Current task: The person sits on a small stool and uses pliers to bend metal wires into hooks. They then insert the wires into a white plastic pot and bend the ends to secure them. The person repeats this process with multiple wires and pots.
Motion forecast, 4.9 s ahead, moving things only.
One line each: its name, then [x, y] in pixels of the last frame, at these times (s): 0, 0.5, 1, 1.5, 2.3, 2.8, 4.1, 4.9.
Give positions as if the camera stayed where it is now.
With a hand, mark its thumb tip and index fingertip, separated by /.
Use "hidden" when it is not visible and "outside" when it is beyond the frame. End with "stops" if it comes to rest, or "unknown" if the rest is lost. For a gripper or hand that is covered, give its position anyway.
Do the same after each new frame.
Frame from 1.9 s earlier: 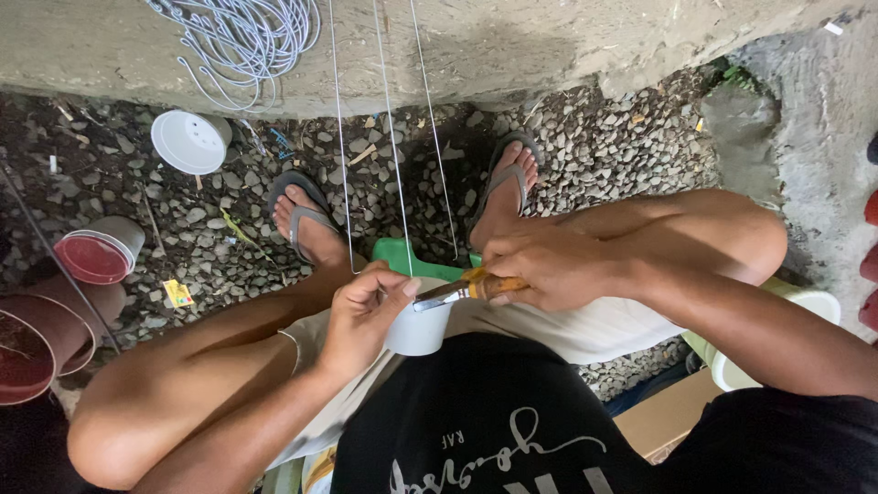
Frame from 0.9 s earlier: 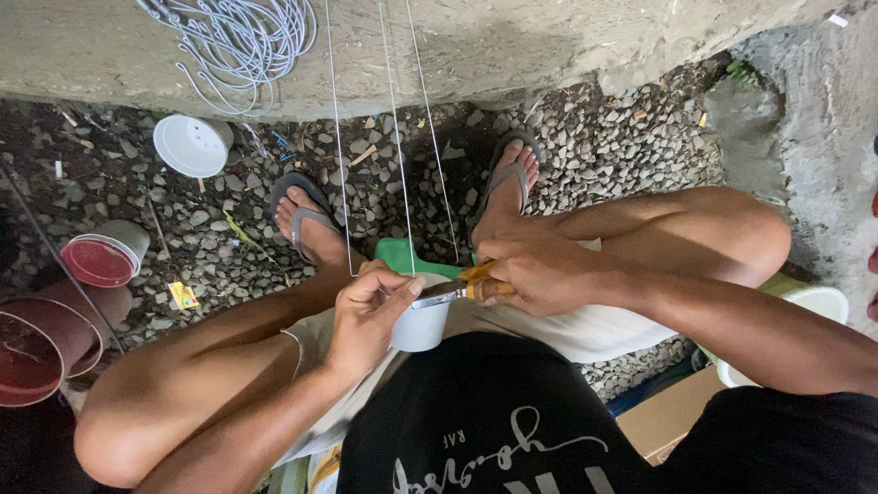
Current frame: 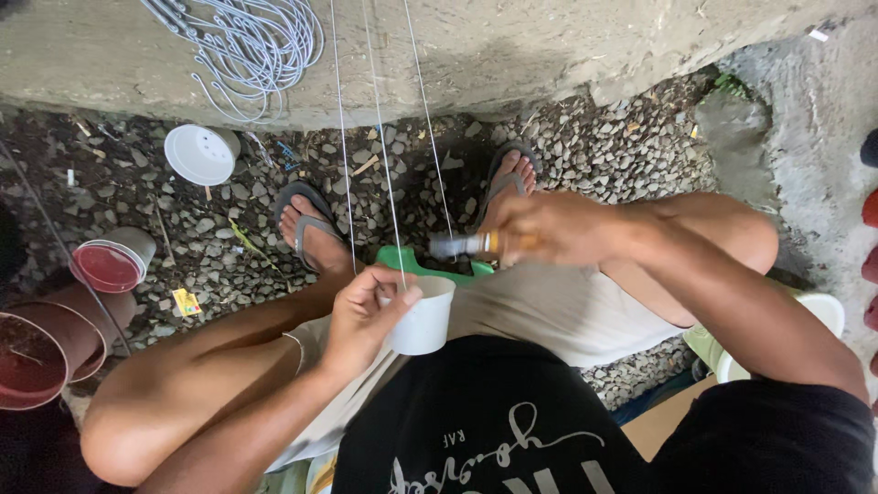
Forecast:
small white plastic pot: [421, 316] [410, 311] [413, 318] [415, 285] [430, 297] [424, 295] [441, 300] [434, 296]
yellow-handled pliers: [491, 243] [529, 11] [535, 24] stops
three-strand metal wire hanger: [383, 144] [372, 97] [362, 102] [447, 89] [412, 108] [409, 123] [441, 140] [425, 121]
left hand: [414, 298]/[411, 287] [409, 289]/[404, 289] [398, 289]/[395, 289] [364, 251]/[378, 247] [423, 291]/[415, 274] [413, 288]/[412, 275] [431, 294]/[434, 284] [421, 290]/[422, 279]
right hand: [504, 261]/[497, 242] [490, 29]/[533, 3] [388, 196]/[357, 207] [520, 164]/[503, 175] [436, 229]/[424, 250] [432, 267]/[422, 253] [464, 291]/[451, 280] [470, 294]/[469, 291]

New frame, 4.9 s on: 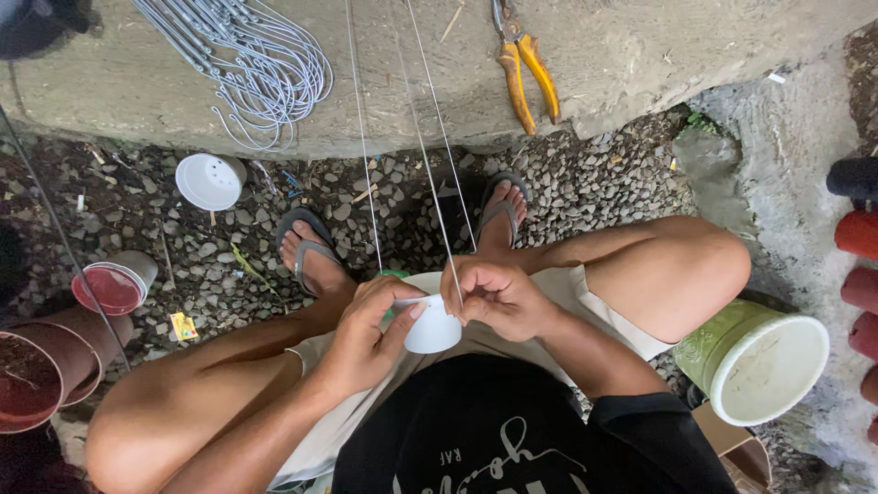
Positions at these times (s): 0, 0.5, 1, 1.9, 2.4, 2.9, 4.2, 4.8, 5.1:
small white plastic pot: [431, 317] [428, 321] [430, 319] [432, 309] [433, 307] [434, 316] [421, 323] [419, 330] [420, 331]
yellow-handled pliers: [521, 60] [521, 60] [521, 60] [521, 60] [521, 60] [521, 60] [498, 177] [462, 277] [463, 278]
three-strand metal wire hanger: [423, 151] [425, 153] [423, 156] [430, 170] [427, 167] [415, 164] [397, 165] [398, 171] [401, 172]
left hand: [418, 311]/[419, 300] [423, 310]/[420, 303] [423, 311]/[420, 301] [430, 296]/[429, 291] [429, 295]/[430, 289] [422, 306]/[429, 290] [415, 321]/[417, 307] stops
right hand: [465, 313]/[464, 311] [447, 310]/[465, 303] [459, 313]/[469, 306] [453, 302]/[457, 295] [447, 298]/[455, 293] [441, 299]/[456, 281] [513, 228]/[533, 208] [494, 311]/[491, 300] [490, 313]/[496, 303]

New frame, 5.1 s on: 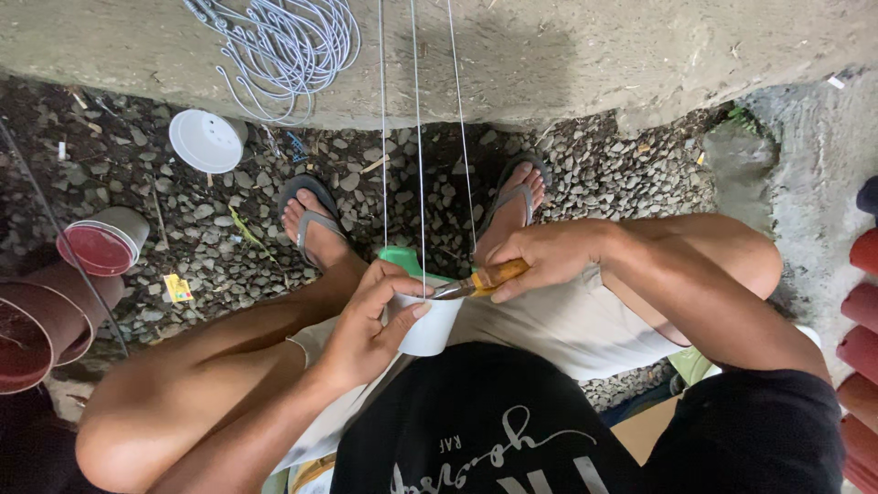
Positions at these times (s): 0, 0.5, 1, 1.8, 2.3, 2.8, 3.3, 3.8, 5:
yellow-handled pliers: [484, 279] [489, 293] [486, 288] [487, 276] [492, 273] [493, 270] [490, 272] [491, 276] [500, 268]
left hand: [426, 313]/[429, 293] [427, 307]/[426, 302] [426, 298]/[422, 294] [420, 290]/[426, 286] [424, 307]/[437, 274] stops
right hand: [499, 303]/[504, 291] [506, 318]/[510, 312] [492, 314]/[496, 302] [499, 301]/[500, 292] [517, 296]/[486, 276] [520, 289]/[515, 286] [515, 292]/[501, 283] [512, 297]/[496, 288] [521, 287]/[503, 280]

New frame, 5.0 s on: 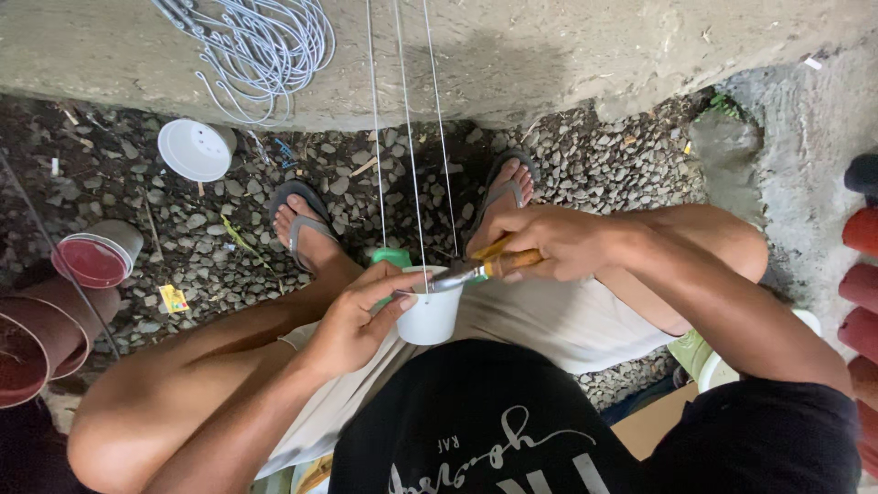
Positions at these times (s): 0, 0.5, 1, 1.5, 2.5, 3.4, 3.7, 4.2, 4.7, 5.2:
small white plastic pot: [428, 307] [417, 306] [408, 291] [397, 282] [377, 268] [385, 281] [380, 277] [397, 291] [413, 294] [412, 292]
yellow-handled pliers: [491, 263] [446, 268] [441, 266] [480, 236] [512, 113] [545, 41] stops
three-strand metal wire hanger: [412, 144] [400, 142] [382, 133] [369, 121] [370, 85] [389, 97] [385, 98] [419, 130] [433, 136] [431, 133]
left hand: [410, 304]/[428, 272] [410, 299]/[419, 271] [389, 278]/[376, 242] [369, 264]/[369, 230] [319, 244]/[359, 214] [362, 278]/[350, 231] [384, 288]/[345, 230] [402, 307]/[361, 237] [423, 307]/[372, 238] [420, 303]/[370, 238]
right hand: [513, 282]/[495, 276] [442, 310]/[437, 280] [426, 302]/[432, 275] [445, 263]/[456, 240] [477, 124]/[498, 131] [408, 195]/[401, 175] [416, 190]/[409, 183] [434, 279]/[428, 264] [443, 282]/[448, 276] [439, 280]/[443, 274]

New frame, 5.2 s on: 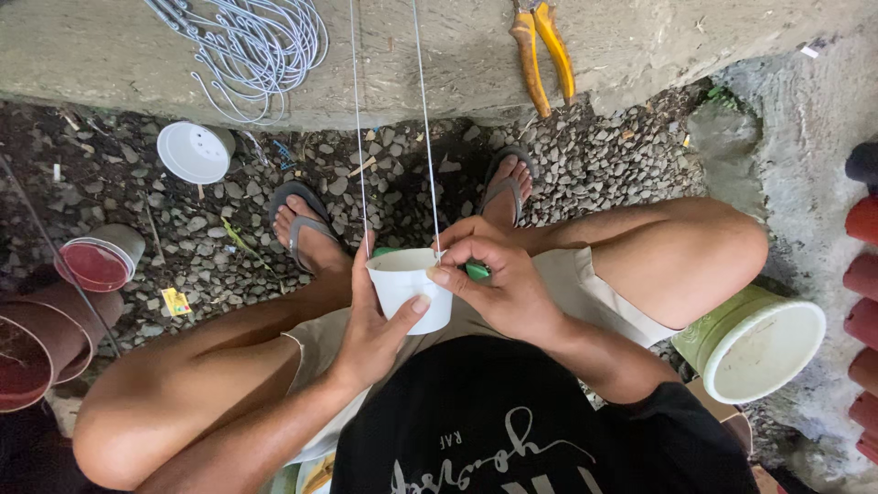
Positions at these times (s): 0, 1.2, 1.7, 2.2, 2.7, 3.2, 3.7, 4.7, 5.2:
small white plastic pot: [412, 290] [426, 290] [425, 294] [418, 298] [422, 308] [432, 315] [428, 315] [433, 295] [437, 300]
yellow-handled pliers: [538, 40] [538, 40] [555, 60] [498, 251] [471, 265] [479, 271] [477, 273] [490, 259] [489, 265]
three-strand metal wire hanger: [427, 130] [409, 138] [409, 134] [410, 141] [419, 146] [426, 149] [435, 147] [429, 142] [437, 146]
left hand: [419, 300]/[369, 237] [425, 292]/[423, 270] [422, 297]/[423, 268] [418, 299]/[413, 276] [419, 309]/[419, 288] [425, 314]/[425, 290] [426, 296]/[421, 294] [422, 285]/[434, 259] [424, 294]/[438, 259]
right hand: [438, 276]/[442, 271] [522, 53]/[587, 2] [561, 88]/[575, 51] [524, 281]/[523, 273] [509, 289]/[516, 272] [509, 298]/[525, 287] [504, 302]/[514, 288] [527, 277]/[507, 267] [521, 284]/[508, 277]

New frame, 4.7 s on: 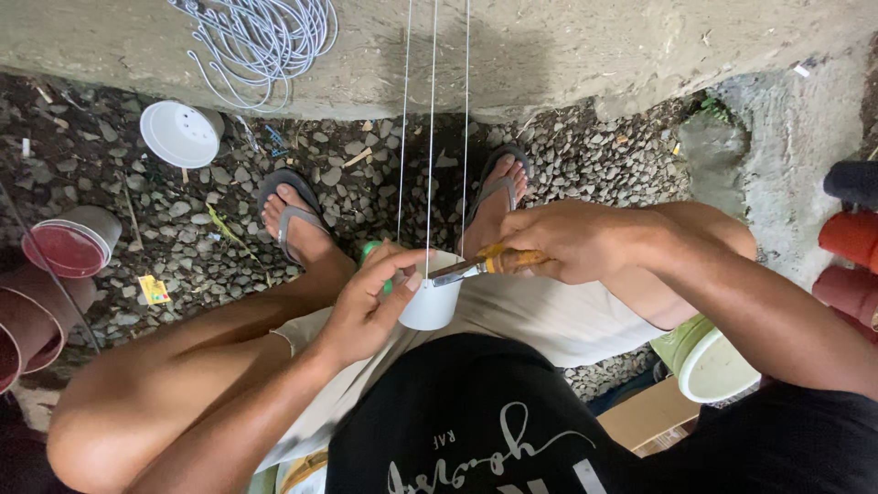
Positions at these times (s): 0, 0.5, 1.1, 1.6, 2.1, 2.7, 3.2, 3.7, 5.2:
small white plastic pot: [428, 292] [432, 297] [430, 298] [430, 298] [425, 293] [403, 261] [388, 260] [399, 252] [403, 282]
yellow-handled pliers: [491, 261] [489, 267] [487, 269] [486, 267] [519, 255] [462, 204] [450, 209] [500, 222] [521, 209]
three-strand metal wire hanger: [431, 137] [438, 141] [438, 142] [438, 141] [429, 130] [403, 61] [392, 30] [437, 18] outside
left hand: [417, 282]/[430, 256] [418, 291]/[435, 256] [419, 293]/[437, 258] [421, 293]/[437, 260] [412, 289]/[427, 252] [387, 251]/[350, 204] [397, 263]/[401, 241] [416, 308]/[398, 205] [411, 352]/[416, 240]
right hand: [522, 278]/[502, 267] [516, 284]/[502, 276] [515, 289]/[508, 282] [506, 287]/[498, 279] [529, 284]/[507, 270] [445, 230]/[435, 218] [427, 238]/[428, 226] [450, 264]/[458, 245] [574, 202]/[559, 161]

